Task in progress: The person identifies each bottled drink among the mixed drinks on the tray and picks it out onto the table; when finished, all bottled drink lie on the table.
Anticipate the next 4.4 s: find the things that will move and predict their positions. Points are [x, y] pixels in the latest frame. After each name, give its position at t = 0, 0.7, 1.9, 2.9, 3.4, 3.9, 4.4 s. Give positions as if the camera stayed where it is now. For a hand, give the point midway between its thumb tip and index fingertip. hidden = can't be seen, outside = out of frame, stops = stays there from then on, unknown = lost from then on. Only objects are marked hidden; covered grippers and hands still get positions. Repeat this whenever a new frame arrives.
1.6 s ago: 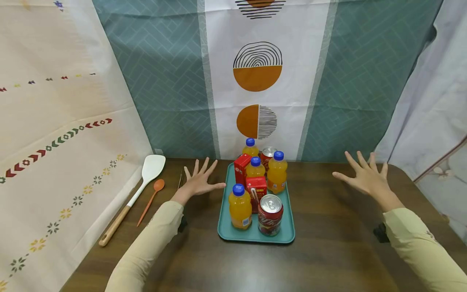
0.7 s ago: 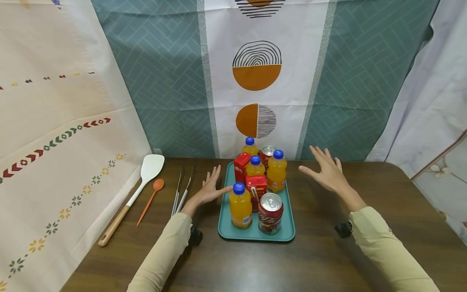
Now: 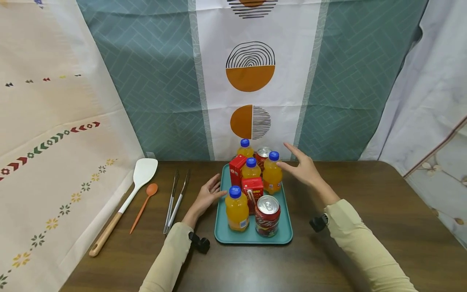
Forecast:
orange soda bottle with blue cap: [272, 174] [272, 174] [273, 173] [274, 171] [281, 162] [298, 154] [331, 159]
right hand: [280, 153] [272, 157] [271, 159] [272, 155] [280, 146] [298, 137] [333, 142]

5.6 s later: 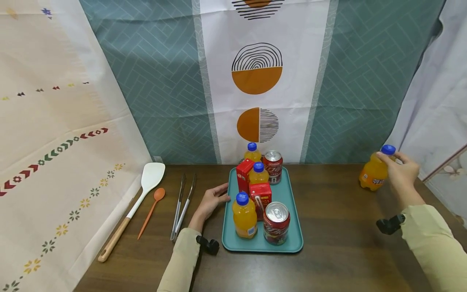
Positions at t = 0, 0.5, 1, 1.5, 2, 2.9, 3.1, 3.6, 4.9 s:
orange soda bottle with blue cap: [377, 170] [376, 170] [368, 162] stops
orange soda bottle with blue cap: [252, 155] [252, 155] [252, 155] [252, 155] [252, 155] [252, 155] [252, 155] [252, 155] [253, 135]
right hand: [384, 151] [386, 150] [394, 125] [333, 126] [280, 134] [248, 149] [248, 149] [249, 148] [252, 115]

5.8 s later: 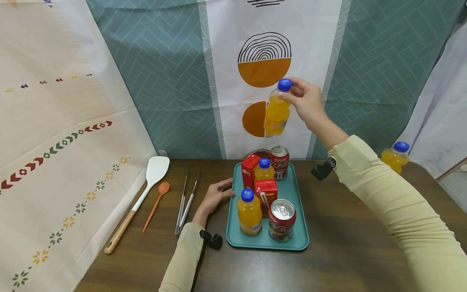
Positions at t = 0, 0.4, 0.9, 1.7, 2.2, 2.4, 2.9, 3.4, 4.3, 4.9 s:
orange soda bottle with blue cap: [278, 109] [297, 108] [333, 128] [354, 158] [355, 164] stops
right hand: [280, 85] [300, 84] [339, 103] [360, 133] [360, 143] [360, 145] [360, 148] [359, 148] [363, 138] [332, 141]

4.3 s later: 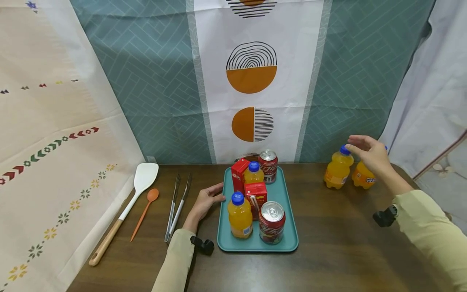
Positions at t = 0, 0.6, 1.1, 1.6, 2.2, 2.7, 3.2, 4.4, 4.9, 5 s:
orange soda bottle with blue cap: [254, 175] [254, 175] [254, 175] [254, 175] [254, 175] [252, 176] [252, 176] [262, 170] [274, 163] [277, 160]
right hand: [345, 141] [317, 143] [285, 152] [263, 165] [255, 170] [252, 170] [252, 170] [262, 158] [277, 145] [281, 141]

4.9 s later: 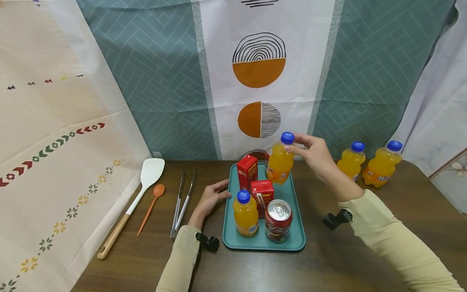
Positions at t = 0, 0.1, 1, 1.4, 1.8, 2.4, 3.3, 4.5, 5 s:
orange soda bottle with blue cap: [281, 160] [284, 157] [314, 156] [331, 164] [353, 174] [375, 182] [398, 189] [402, 190] [402, 192]
right hand: [284, 142] [289, 138] [322, 135] [340, 145] [361, 156] [383, 164] [410, 173] [412, 171] [427, 156]

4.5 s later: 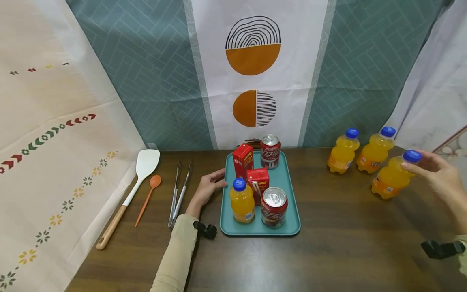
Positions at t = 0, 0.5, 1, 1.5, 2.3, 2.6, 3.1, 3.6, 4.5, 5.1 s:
right hand: [405, 158] [420, 142] [379, 143] [320, 156] [257, 176] [243, 184] [236, 187] [235, 187] [235, 187] [241, 178]

